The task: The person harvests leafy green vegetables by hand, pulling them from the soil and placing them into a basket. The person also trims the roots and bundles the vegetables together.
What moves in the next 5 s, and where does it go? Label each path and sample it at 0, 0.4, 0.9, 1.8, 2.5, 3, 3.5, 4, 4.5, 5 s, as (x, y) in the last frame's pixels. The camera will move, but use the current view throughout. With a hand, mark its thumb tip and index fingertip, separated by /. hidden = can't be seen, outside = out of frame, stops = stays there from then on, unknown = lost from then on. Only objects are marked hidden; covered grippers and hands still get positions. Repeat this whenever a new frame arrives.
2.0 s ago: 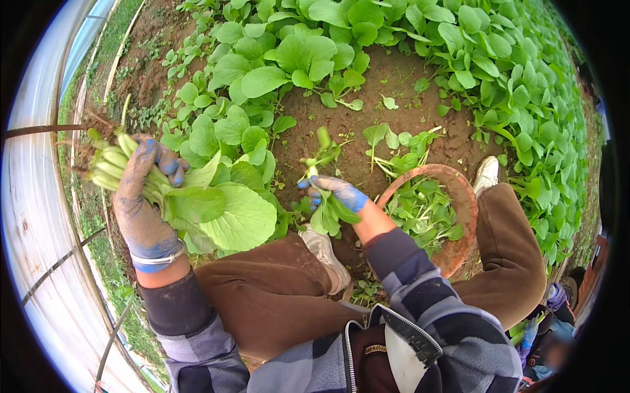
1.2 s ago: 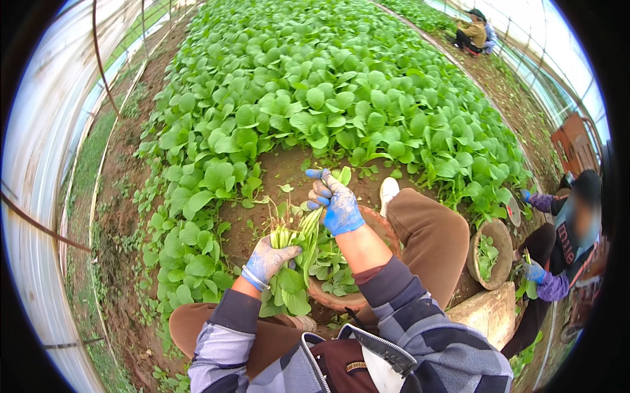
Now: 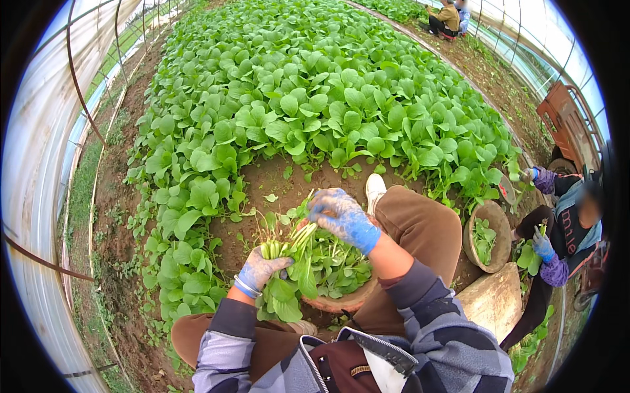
large bunch of leafy greens with roots: (282, 274) (286, 268) (281, 263) (169, 263) (153, 268) (210, 276) (269, 284) (266, 278) (239, 271) (144, 299)
small leafy green plant: hidden hidden hidden hidden (262, 323) (248, 252) (287, 239) (293, 246) hidden hidden
left hand: (291, 260)/(288, 255) (292, 254)/(289, 245) (276, 236)/(275, 227) (143, 243)/(149, 238) (131, 254)/(133, 251) (213, 253)/(209, 244) (274, 264)/(269, 251) (266, 253)/(268, 239) (234, 246)/(231, 236) (99, 283)/(104, 274)
right hand: (319, 218)/(317, 207) (305, 233)/(298, 225) (276, 251)/(275, 232) (257, 249)/(259, 251) (253, 313)/(250, 318) (248, 236)/(239, 237) (337, 191)/(332, 198) (293, 225)/(284, 218) (250, 245)/(244, 234) (249, 291)/(249, 300)

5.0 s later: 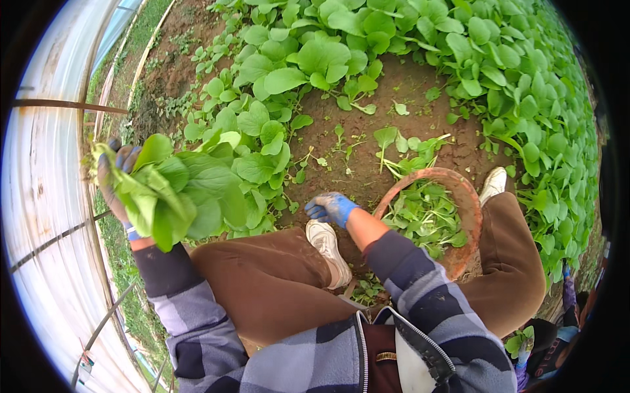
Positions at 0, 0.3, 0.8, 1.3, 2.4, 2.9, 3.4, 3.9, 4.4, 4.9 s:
large bunch of leafy greens with roots: (167, 189) (173, 181) (189, 174) (188, 178) (201, 179) (201, 182) (207, 176) (244, 172) (338, 203) (407, 240)
handful of leafy greens: hidden hidden (265, 228) (261, 224) (259, 214) (254, 216) (271, 216) (378, 178) (405, 184) (475, 201)
left hand: (100, 162)/(114, 143) (110, 146)/(122, 129) (137, 129)/(151, 119) (137, 128)/(150, 119) (154, 122)/(172, 112) (156, 124)/(174, 113) (157, 119)/(174, 110) (198, 122)/(219, 93) (358, 173)/(378, 126) (437, 225)/(441, 191)
right hand: (314, 198)/(307, 207) (275, 207)/(272, 215) (272, 202)/(266, 204) (289, 203)/(283, 205) (287, 169)/(269, 172) (276, 172)/(266, 172) (279, 182)/(271, 186) (390, 140)/(375, 135) (415, 160)/(408, 146) (499, 174)/(491, 144)

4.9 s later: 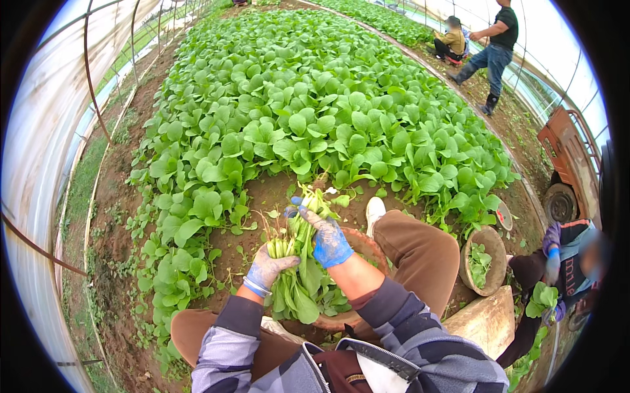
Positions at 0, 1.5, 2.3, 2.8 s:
large bunch of leafy greens with roots: (288, 278) (284, 266) (273, 259) (276, 259)
handful of leafy greens: (308, 231) (307, 237) (295, 228) (308, 237)
left hand: (297, 258)/(291, 241) (285, 270)/(277, 240) (268, 264)/(260, 237) (277, 268)/(275, 241)
right hand: (306, 207)/(298, 197) (328, 235)/(325, 214) (344, 233)/(341, 214) (342, 219)/(330, 204)

